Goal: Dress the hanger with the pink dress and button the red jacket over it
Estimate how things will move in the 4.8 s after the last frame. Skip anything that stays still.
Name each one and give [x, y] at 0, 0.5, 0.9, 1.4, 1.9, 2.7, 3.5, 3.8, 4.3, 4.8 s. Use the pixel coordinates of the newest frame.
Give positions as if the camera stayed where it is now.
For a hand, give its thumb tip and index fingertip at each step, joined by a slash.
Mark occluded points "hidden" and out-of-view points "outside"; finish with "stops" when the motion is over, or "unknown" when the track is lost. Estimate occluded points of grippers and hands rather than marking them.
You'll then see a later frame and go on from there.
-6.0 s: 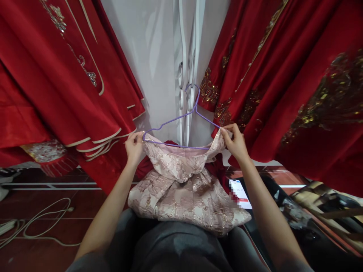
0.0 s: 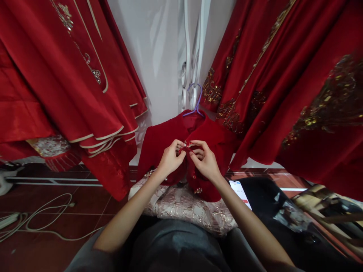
left hand: [184, 152]/[185, 147] [186, 151]/[189, 150] [192, 149]/[190, 150] [193, 150]/[192, 151] [192, 151]/[195, 150] [172, 161]/[167, 160] [170, 159]/[171, 157] [173, 160]/[171, 157] [172, 161]/[171, 158] [174, 179]/[168, 180]
right hand: [191, 153]/[192, 144] [195, 146]/[193, 143] [195, 147]/[195, 140] [195, 148]/[195, 139] [193, 160]/[197, 137] [212, 165]/[214, 157] [175, 158]/[177, 158] [175, 158]/[176, 157] [176, 158]/[174, 156] [189, 180]/[188, 174]

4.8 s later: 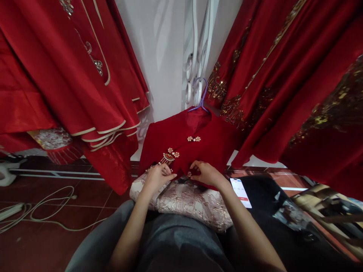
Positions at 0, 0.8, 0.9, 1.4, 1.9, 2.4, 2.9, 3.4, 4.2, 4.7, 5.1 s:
left hand: [176, 175]/[170, 175] [173, 175]/[175, 173] [174, 174]/[175, 172] [176, 174]/[175, 170] [176, 173]/[174, 170] [160, 165]/[161, 164] [175, 174]/[174, 172] [177, 171]/[173, 169] [177, 154]/[176, 154] [186, 148]/[186, 146] [198, 140]/[196, 139]
right hand: [191, 176]/[190, 170] [184, 179]/[185, 173] [182, 178]/[183, 172] [177, 170]/[179, 167] [178, 168]/[177, 168] [189, 168]/[188, 166] [176, 175]/[179, 170] [179, 173]/[181, 171] [192, 182]/[194, 178] [196, 185]/[197, 181] [199, 170]/[196, 168]

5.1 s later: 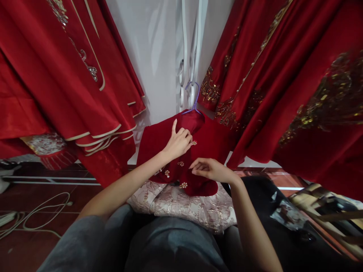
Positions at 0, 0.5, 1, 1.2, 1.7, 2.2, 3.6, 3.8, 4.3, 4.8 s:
pink brocade dress: [181, 204] [181, 204] [181, 204] [181, 204] [181, 204] [181, 204] [185, 192] [184, 192] [186, 194] [186, 195]
red jacket with floral clasps: [186, 153] [186, 152] [186, 152] [185, 152] [188, 136] [188, 129] [195, 151] stops
left hand: [192, 142]/[190, 142] [191, 145]/[190, 144] [190, 141]/[190, 141] [188, 144]/[187, 141] [164, 140]/[167, 139] [159, 130]/[149, 127] [170, 152]/[167, 156] [192, 150]/[191, 151] [188, 160]/[187, 159] [189, 161]/[188, 162]
right hand: [193, 172]/[190, 170] [196, 159]/[195, 159] [198, 151]/[198, 151] [199, 132]/[195, 131] [211, 129]/[221, 130] [218, 123]/[223, 132] [224, 150]/[223, 152] [220, 143]/[219, 146] [254, 145]/[253, 145] [252, 141]/[250, 141]

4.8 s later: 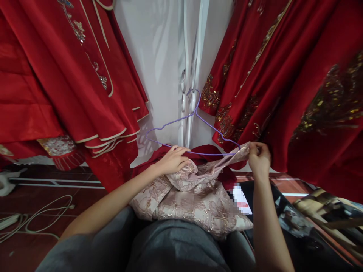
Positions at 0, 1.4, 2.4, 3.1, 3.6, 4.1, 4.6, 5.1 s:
red jacket with floral clasps: [199, 154] [199, 154] [152, 158] [180, 135] [188, 136] [191, 137] [197, 135] [196, 139]
left hand: [191, 163]/[190, 164] [147, 136]/[149, 136] [160, 141]/[161, 139] [163, 133]/[163, 127] [161, 130]/[162, 126] [149, 127]/[153, 121] [151, 122]/[154, 116] [154, 142]/[153, 136]
right hand: [252, 144]/[251, 144] [227, 131]/[226, 130] [226, 132]/[226, 131] [207, 116]/[201, 136] [208, 127]/[208, 126] [231, 132]/[226, 127] [249, 124]/[244, 121] [240, 143]/[247, 135]

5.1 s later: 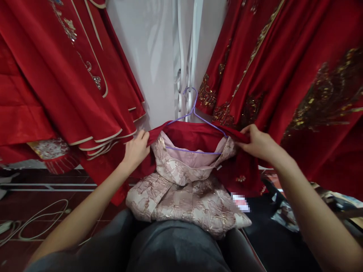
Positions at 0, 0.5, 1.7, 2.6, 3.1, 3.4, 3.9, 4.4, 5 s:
red jacket with floral clasps: [193, 138] [189, 143] [185, 155] stops
left hand: [150, 142]/[149, 136] [176, 142]/[172, 145] [181, 155]/[182, 151] [188, 153]/[185, 154] [186, 153]/[186, 155] [188, 154]/[189, 154] [163, 155]/[163, 155] [168, 161]/[164, 159] [168, 161]/[166, 160]
right hand: [236, 141]/[243, 133] [202, 144]/[209, 142] [191, 151]/[192, 149] [191, 150]/[190, 145] [189, 151]/[189, 145] [190, 158]/[189, 142] [201, 162]/[198, 149] [198, 167]/[198, 165] [182, 166]/[181, 162]

